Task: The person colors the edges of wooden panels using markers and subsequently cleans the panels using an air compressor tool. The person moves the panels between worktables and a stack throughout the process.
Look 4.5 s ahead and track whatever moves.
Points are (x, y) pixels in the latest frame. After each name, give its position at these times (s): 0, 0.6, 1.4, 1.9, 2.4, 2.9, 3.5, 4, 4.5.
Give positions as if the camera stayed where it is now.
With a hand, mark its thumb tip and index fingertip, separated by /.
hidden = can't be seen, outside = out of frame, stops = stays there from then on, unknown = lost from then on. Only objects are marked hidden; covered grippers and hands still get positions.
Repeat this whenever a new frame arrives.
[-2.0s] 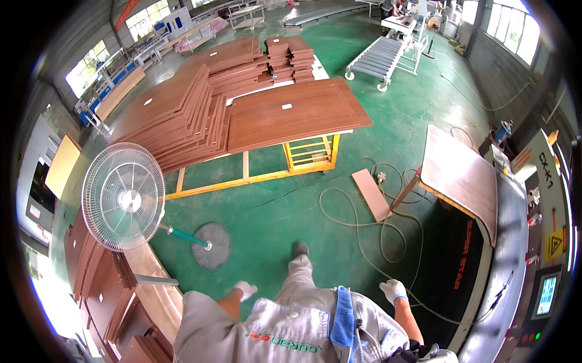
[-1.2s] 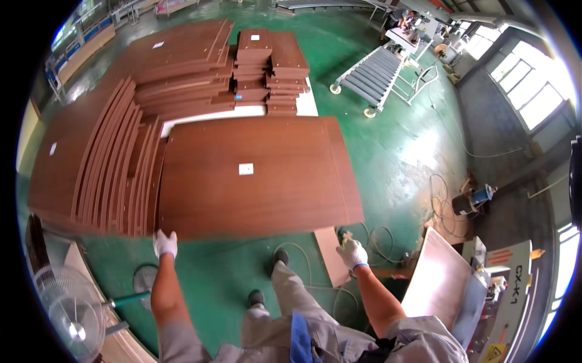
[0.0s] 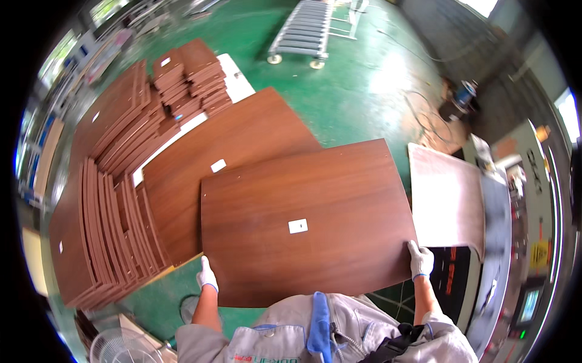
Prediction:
large brown wooden panel with white label: (298, 226) (421, 251) (492, 240) (509, 236) (509, 231) (510, 236) (508, 243) (505, 238) (505, 238)
air blow gun with hose: (490, 291) (490, 291) (489, 296) (495, 291) (527, 232) (508, 260) (448, 351) (468, 298) (470, 263)
left hand: (203, 255)/(206, 269) (288, 216)/(283, 223) (426, 257)/(414, 257) (450, 269)/(444, 269) (448, 270)/(440, 273) (447, 267)/(438, 269) (446, 260)/(436, 262) (437, 255)/(432, 253) (391, 245)/(399, 218)
right hand: (411, 241)/(414, 252) (446, 292)/(441, 297) (477, 302)/(477, 304) (487, 296)/(483, 299) (522, 238)/(518, 239) (499, 267)/(498, 270) (439, 350)/(432, 354) (456, 304)/(453, 312) (468, 262)/(460, 264)

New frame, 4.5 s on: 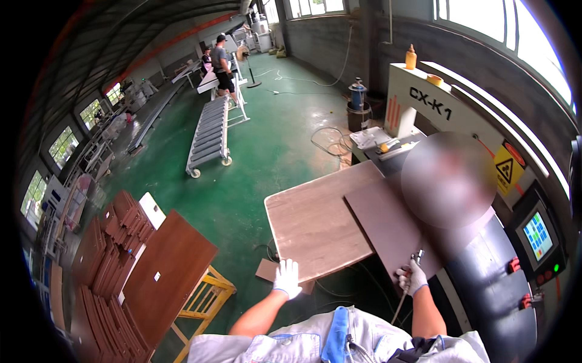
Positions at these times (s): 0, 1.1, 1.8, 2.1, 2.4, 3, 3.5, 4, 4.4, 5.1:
large brown wooden panel with white label: (414, 222) (414, 222) (414, 222) (414, 222) (414, 222) (414, 222) (414, 222) (446, 209) (434, 224) (435, 223)
air blow gun with hose: (416, 260) (418, 258) (419, 258) (411, 252) (420, 259) (401, 267) (423, 307) (431, 318) (423, 334) (463, 311)
right hand: (414, 259)/(405, 267) (417, 258)/(410, 267) (417, 259)/(409, 269) (408, 257)/(399, 265) (411, 261)/(403, 269) (392, 273)/(385, 286) (407, 314)/(402, 322) (416, 328)/(413, 336) (410, 344)/(414, 346) (449, 313)/(440, 326)

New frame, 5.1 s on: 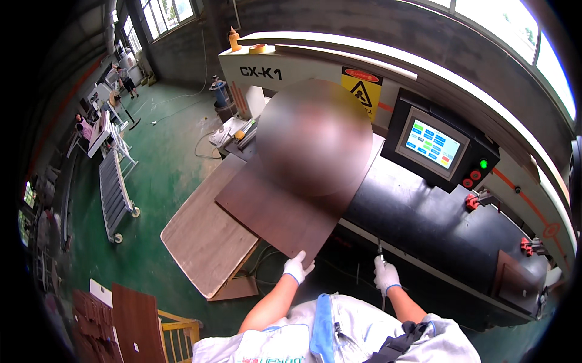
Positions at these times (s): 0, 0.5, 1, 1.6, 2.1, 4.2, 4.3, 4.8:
large brown wooden panel with white label: (296, 186) (282, 200) (245, 209) (178, 248) (233, 261) (264, 177) stops
air blow gun with hose: (380, 255) (381, 262) (351, 246) (273, 225) (358, 287) (293, 158) (302, 193) (327, 202)
left hand: (302, 252)/(302, 251) (310, 250)/(310, 250) (201, 283)/(203, 283) (222, 329)/(223, 332) (238, 341)/(236, 344) (238, 286)/(242, 287) (223, 277)/(227, 277) (211, 272)/(219, 275)
right hand: (377, 257)/(376, 273) (380, 269)/(380, 285) (347, 256)/(352, 268) (270, 231)/(280, 243) (350, 294)/(349, 306) (290, 162)/(297, 175) (300, 192)/(301, 203) (325, 200)/(322, 209)

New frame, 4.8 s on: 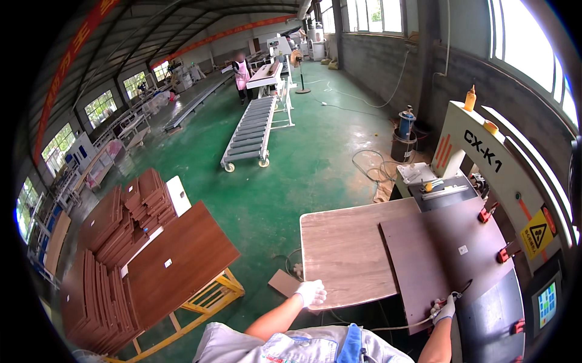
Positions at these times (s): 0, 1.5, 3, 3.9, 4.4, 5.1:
air blow gun with hose: (452, 297) (427, 284) stops
left hand: (320, 281)/(323, 288) (327, 283)/(328, 289) (332, 286)/(332, 293) stops
right hand: (452, 294)/(444, 299) (418, 283)/(415, 288) (429, 282)/(420, 286) stops

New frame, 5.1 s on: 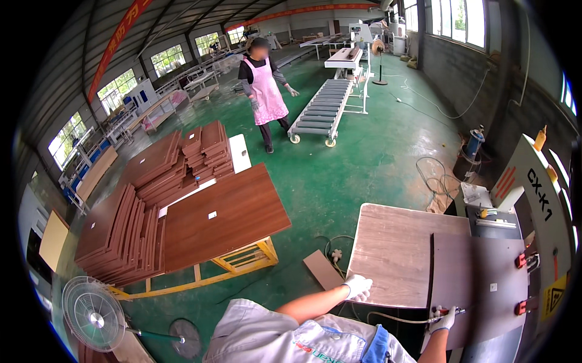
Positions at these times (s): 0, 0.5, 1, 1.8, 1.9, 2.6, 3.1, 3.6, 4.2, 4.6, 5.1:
large brown wooden panel with white label: (486, 287) (486, 287) (486, 287) (493, 285) (492, 283) (435, 309) (436, 313) (394, 327) (376, 323) stops
air blow gun with hose: (455, 311) (456, 311) (440, 299) outside outside hidden hidden hidden hidden hidden hidden
left hand: (372, 281)/(369, 288) (371, 282)/(369, 289) (362, 279)/(358, 283) (425, 338)/(420, 338) (420, 333)/(415, 331) (300, 307)/(296, 310) (300, 295)/(296, 297) (273, 304)/(273, 308) (257, 320)/(256, 310) (263, 324)/(258, 316) (261, 322)/(259, 316)
right hand: (456, 306)/(445, 309) (457, 306)/(446, 308) (426, 301)/(419, 309) outside outside (476, 329)/(480, 329) (466, 359)/(462, 362) outside (442, 350)/(439, 352) (444, 352)/(448, 349) (441, 355)/(447, 355)

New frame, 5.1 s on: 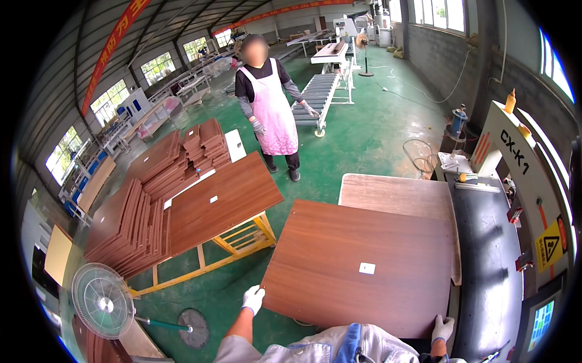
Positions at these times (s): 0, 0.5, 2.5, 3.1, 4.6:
left hand: (262, 290)/(261, 286) (275, 271)/(271, 277) unknown
right hand: (439, 317)/(446, 318) (443, 295)/(442, 300) outside outside outside

